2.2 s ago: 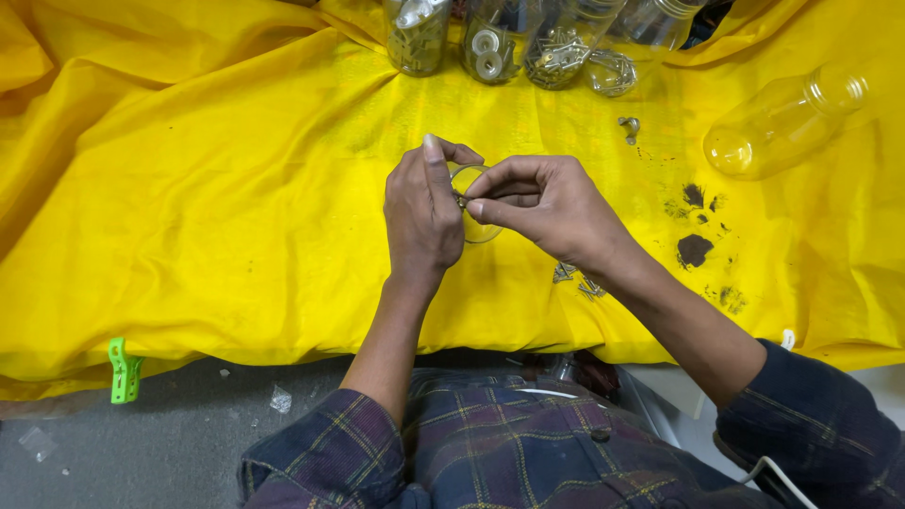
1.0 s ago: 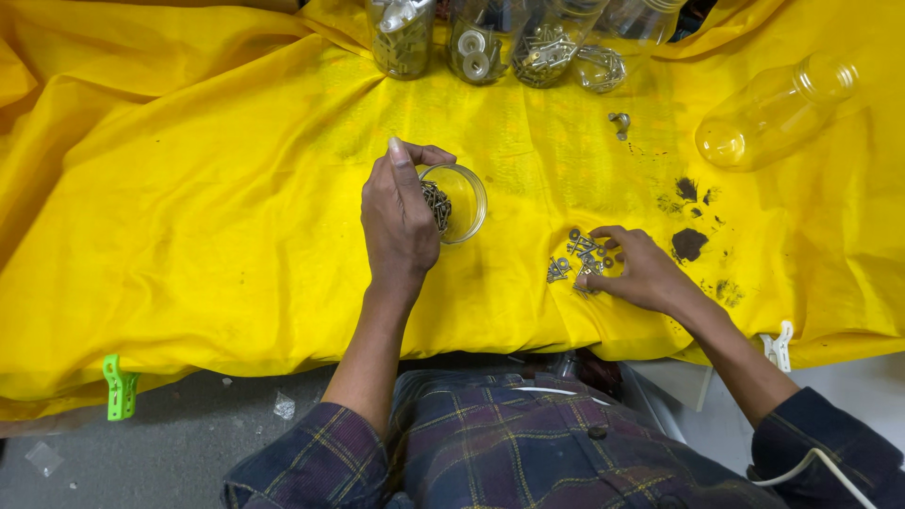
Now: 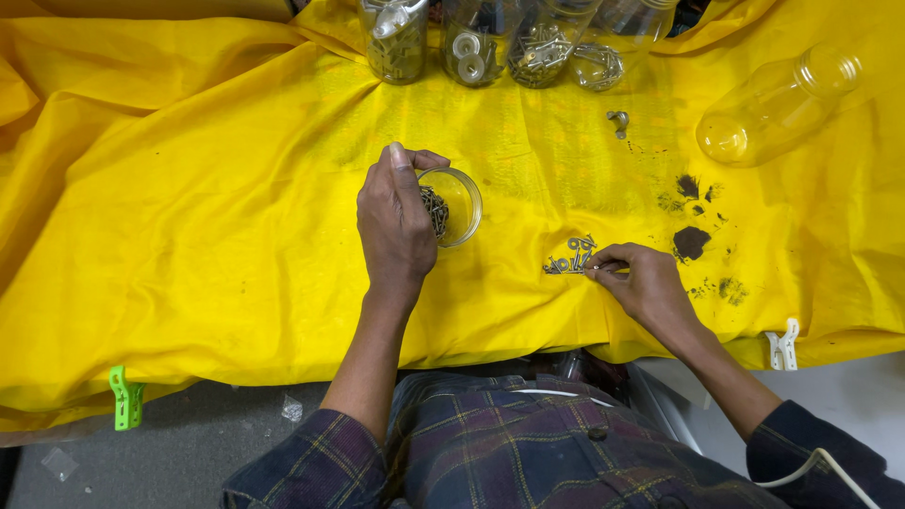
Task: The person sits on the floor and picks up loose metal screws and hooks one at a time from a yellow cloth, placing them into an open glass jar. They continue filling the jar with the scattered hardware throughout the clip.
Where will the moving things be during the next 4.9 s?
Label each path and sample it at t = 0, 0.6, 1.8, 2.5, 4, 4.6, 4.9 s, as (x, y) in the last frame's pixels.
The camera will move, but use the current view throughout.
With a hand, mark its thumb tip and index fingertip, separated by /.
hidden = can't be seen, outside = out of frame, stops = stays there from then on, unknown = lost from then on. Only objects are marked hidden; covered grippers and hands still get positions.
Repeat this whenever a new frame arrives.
open clear jar of screws: (440, 209) (447, 212) (428, 205) (432, 209) (461, 213) (452, 219) (457, 209)
pinch of silver screws: (590, 267) (599, 166) hidden hidden hidden hidden hidden
pinch of hardware with shiny washer: hidden hidden hidden (581, 260) (527, 181) hidden hidden
left hand: (396, 148)/(433, 169) (407, 151)/(442, 173) (356, 157)/(420, 159) (400, 162)/(416, 153) (454, 170)/(457, 153) (448, 171)/(452, 155) (442, 167)/(447, 154)
right hand: (591, 273)/(595, 263) (624, 166)/(615, 158) (547, 213)/(547, 197) (568, 280)/(570, 241) (538, 163)/(537, 148) (477, 206)/(473, 177) (582, 227)/(580, 200)

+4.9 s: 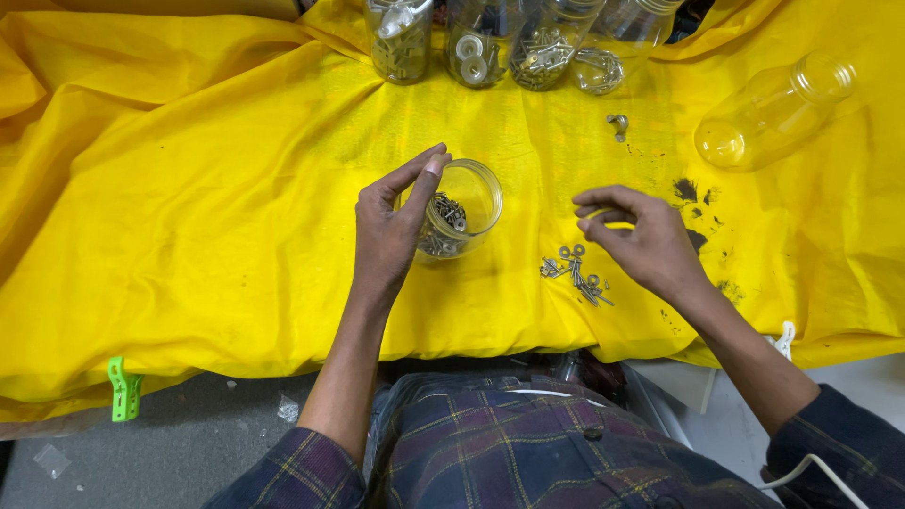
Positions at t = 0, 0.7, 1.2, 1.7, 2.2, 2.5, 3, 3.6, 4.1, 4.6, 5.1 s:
pinch of screws and a washer: hidden hidden (591, 278) (617, 185) (476, 186) hidden hidden hidden hidden hidden hidden
right hand: (579, 227)/(578, 200) (580, 308)/(564, 258) (589, 289)/(584, 279) (630, 187)/(631, 177) (471, 193)/(475, 181) (490, 195)/(488, 169) (553, 287)/(537, 252) (585, 270)/(587, 259) (604, 302)/(570, 257) (585, 293)/(572, 269) (590, 272)/(590, 260)

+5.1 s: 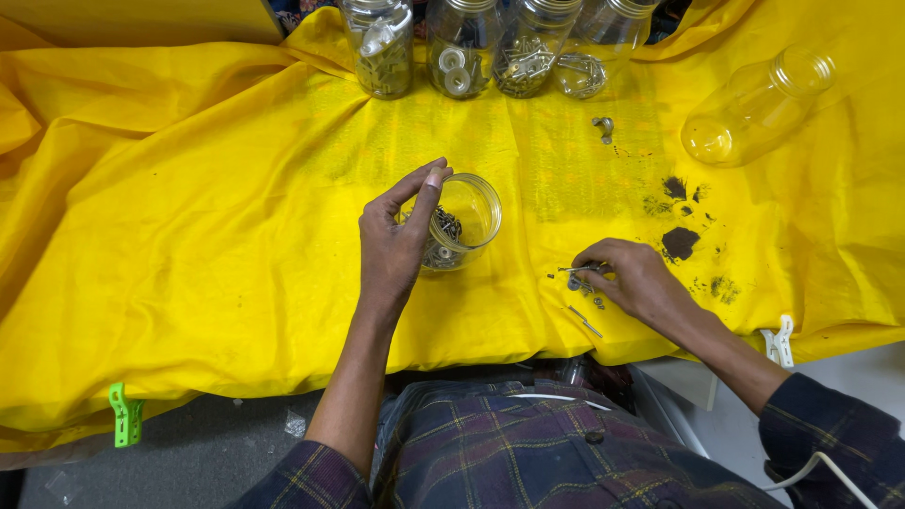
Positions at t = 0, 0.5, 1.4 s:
pinch of long thin screws: (578, 269) (563, 183) hidden
left hand: (439, 177)/(446, 169) (442, 180)/(451, 170) (387, 172)/(434, 177)
right hand: (579, 277)/(579, 265) (566, 183)/(564, 170) (544, 201)/(536, 187)

